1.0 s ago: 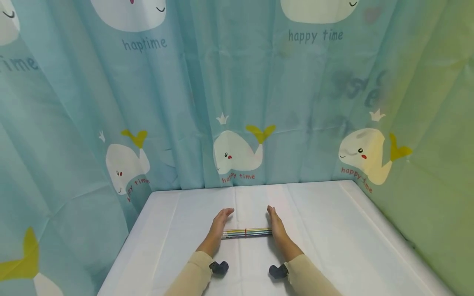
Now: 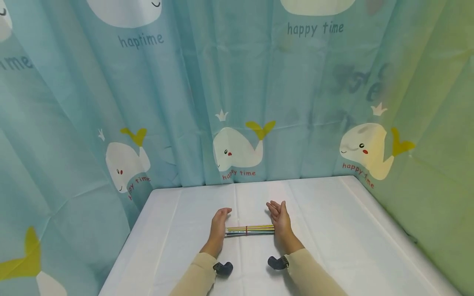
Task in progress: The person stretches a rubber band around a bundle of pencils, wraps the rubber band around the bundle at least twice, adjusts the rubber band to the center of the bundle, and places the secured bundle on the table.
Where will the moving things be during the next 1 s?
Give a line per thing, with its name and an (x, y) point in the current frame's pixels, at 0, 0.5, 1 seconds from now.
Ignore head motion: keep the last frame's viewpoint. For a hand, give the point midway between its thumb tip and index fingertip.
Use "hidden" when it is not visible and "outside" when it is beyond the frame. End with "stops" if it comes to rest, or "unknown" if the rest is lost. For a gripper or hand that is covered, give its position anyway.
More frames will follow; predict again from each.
right hand: (277, 202) (265, 207) (268, 207)

